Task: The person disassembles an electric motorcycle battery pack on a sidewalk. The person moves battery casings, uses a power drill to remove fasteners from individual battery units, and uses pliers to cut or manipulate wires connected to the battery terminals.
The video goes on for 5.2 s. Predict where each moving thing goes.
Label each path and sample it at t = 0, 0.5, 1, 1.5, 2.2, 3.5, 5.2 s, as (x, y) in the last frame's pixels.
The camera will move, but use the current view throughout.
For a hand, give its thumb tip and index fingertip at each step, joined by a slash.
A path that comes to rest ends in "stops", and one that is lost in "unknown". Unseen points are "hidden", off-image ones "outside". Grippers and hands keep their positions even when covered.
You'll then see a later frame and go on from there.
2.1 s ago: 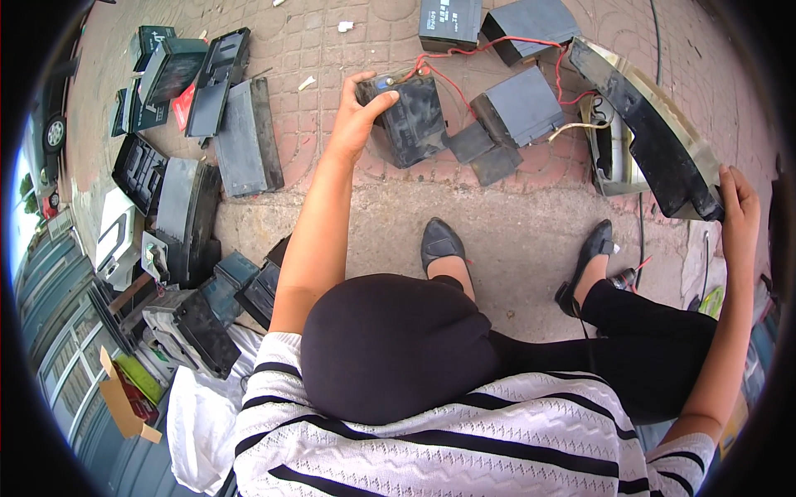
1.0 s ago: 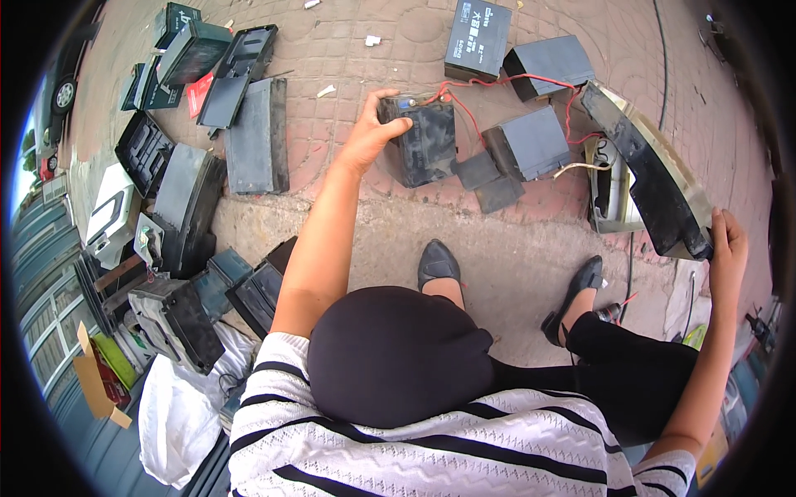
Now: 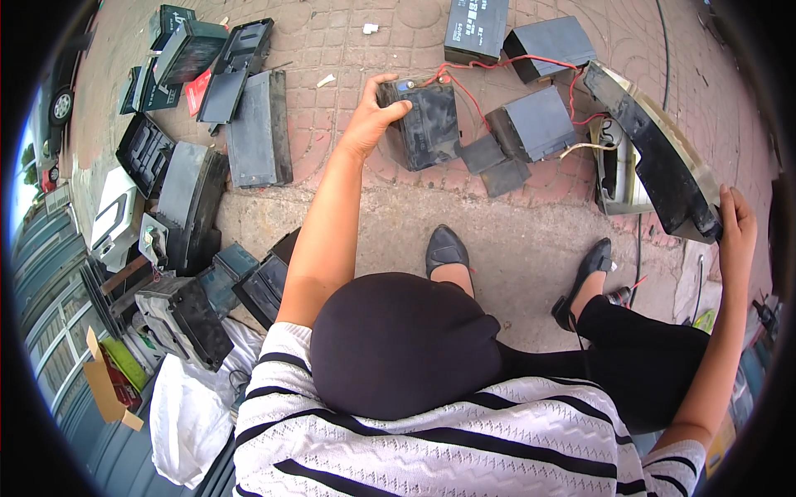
dark grey lead-acid battery: (420, 123) (420, 125) (427, 124) (433, 123) (420, 118) (403, 110) (403, 110)
black battery case lid with white interior: (657, 154) (656, 154) (657, 155) (666, 164) (664, 150) (689, 100) (693, 152)
right hand: (723, 189)/(727, 214) (723, 189)/(727, 214) (724, 189)/(728, 215) (713, 202)/(714, 223) (723, 164)/(719, 180) (714, 78)/(709, 85) (714, 117)/(706, 118)

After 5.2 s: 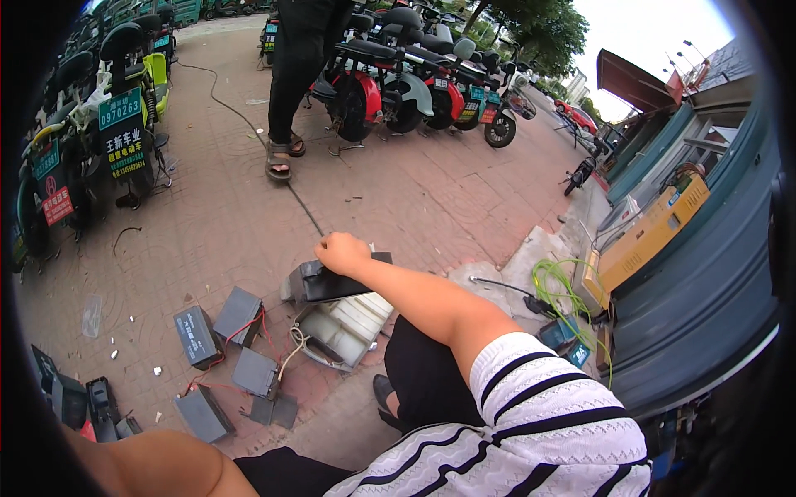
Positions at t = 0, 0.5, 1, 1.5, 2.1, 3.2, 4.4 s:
black battery case lid with white interior: (333, 281) (323, 284) (322, 281) (318, 289) (321, 275) (313, 285) (319, 284)
right hand: (318, 249)/(323, 251) (303, 252)/(310, 255) (303, 252)/(310, 254) (301, 258)/(312, 262) (301, 248)/(313, 251) (300, 246)/(315, 247) (297, 256)/(307, 261)

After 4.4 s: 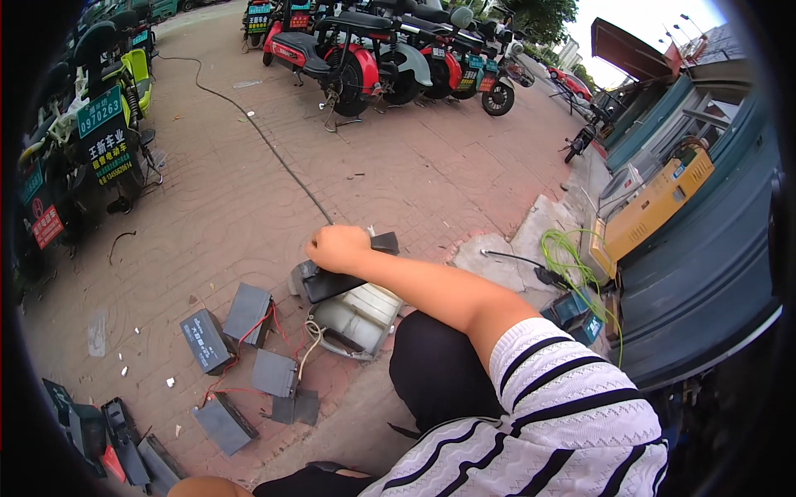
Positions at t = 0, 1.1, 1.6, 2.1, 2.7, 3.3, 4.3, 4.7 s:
black battery case lid with white interior: (338, 273) (340, 277) (339, 277) (348, 262) (345, 263) (345, 268) (270, 248) (270, 248)
red and black cordless drill: hidden hidden hidden hidden hidden (434, 360) (434, 360) (475, 380)
right hand: (313, 246)/(323, 250) (316, 250)/(325, 255) (312, 249)/(322, 254) (318, 236)/(331, 237) (323, 223)/(340, 223) (329, 226)/(349, 235) (368, 274)/(377, 273) (492, 399)/(490, 372)

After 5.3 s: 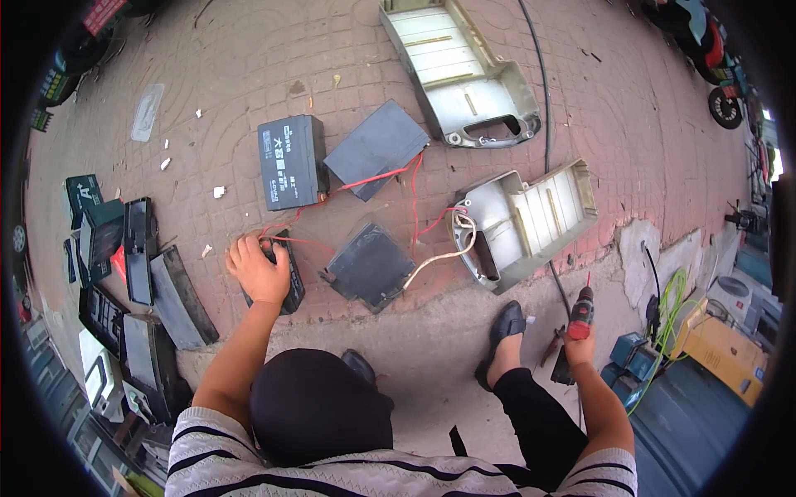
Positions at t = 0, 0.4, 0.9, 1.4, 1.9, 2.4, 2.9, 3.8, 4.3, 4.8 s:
red and black cordless drill: (576, 329) (583, 278) (317, 368) (273, 368) (246, 364) (241, 364) (218, 371) (199, 360) (220, 349) (258, 342)
left hand: (274, 245)/(260, 239) (283, 242)/(254, 222) (290, 249)/(235, 243) (305, 272)/(245, 255) (305, 270)/(243, 259) (305, 270)/(245, 258) (305, 269)/(246, 257) (304, 275)/(244, 267) stops
right hand: (567, 333)/(580, 325) (589, 268)/(591, 249) (386, 329)/(382, 307) (339, 323)/(335, 306) (317, 309)/(319, 302) (319, 308)/(320, 295) (288, 293)/(307, 287) (284, 281)/(297, 282) (288, 288)/(306, 287) (300, 307)/(318, 289)

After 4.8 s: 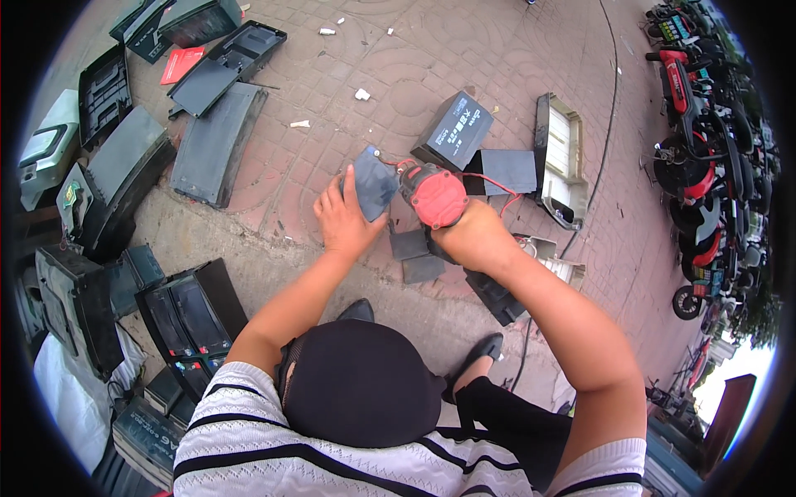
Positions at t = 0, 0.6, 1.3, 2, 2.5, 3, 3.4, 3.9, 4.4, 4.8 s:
dark grey lead-acid battery: (372, 184) (372, 185) (367, 184) (374, 183) (373, 183) (374, 183) (375, 183) (375, 182) (354, 180) (336, 173)
red and black cordless drill: (445, 217) (436, 254) (435, 227) (436, 203) (442, 184) (432, 155) (434, 157) (474, 180) (613, 355) (612, 365)
left hand: (382, 214)/(349, 166) (378, 217)/(352, 170) (380, 213)/(342, 170) (383, 214)/(344, 171) (382, 216)/(343, 171) (383, 215)/(345, 172) (382, 216)/(345, 171) (383, 216)/(345, 171) (356, 195)/(340, 153) (328, 173)/(311, 147)
right hand: (431, 225)/(440, 223) (418, 268)/(428, 245) (415, 235)/(423, 230) (419, 213)/(424, 220) (424, 197)/(434, 208) (419, 175)/(430, 178) (420, 174)/(434, 180) (458, 197)/(469, 206) (600, 354)/(591, 346) (596, 362)/(592, 347)

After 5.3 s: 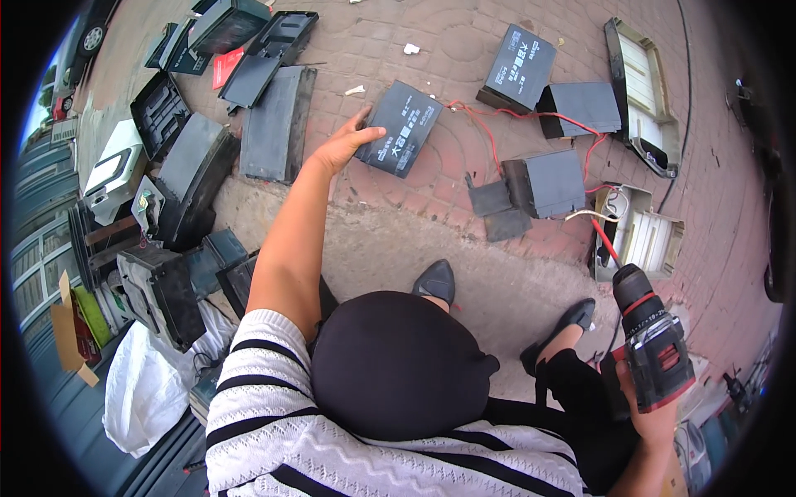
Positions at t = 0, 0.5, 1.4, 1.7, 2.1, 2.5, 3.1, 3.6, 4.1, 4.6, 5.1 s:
dark grey lead-acid battery: (398, 128) (398, 128) (399, 127) (400, 126) (400, 125) (401, 125) (403, 125) (402, 126) (438, 129) (427, 161) (425, 157)
red and black cordless drill: (649, 350) (632, 352) (608, 344) (592, 350) (584, 352) (578, 354) (575, 355) (574, 356) (571, 357) (561, 369) (551, 375)
right hand: (622, 368)/(634, 351) (610, 377)/(621, 359) (592, 372)/(603, 348) (588, 372)/(597, 352) (583, 375)/(590, 352) (576, 379)/(585, 352) (576, 377)/(587, 353) (575, 379)/(587, 354) (573, 379)/(584, 352) (561, 393)/(571, 356) (557, 398)/(566, 362)

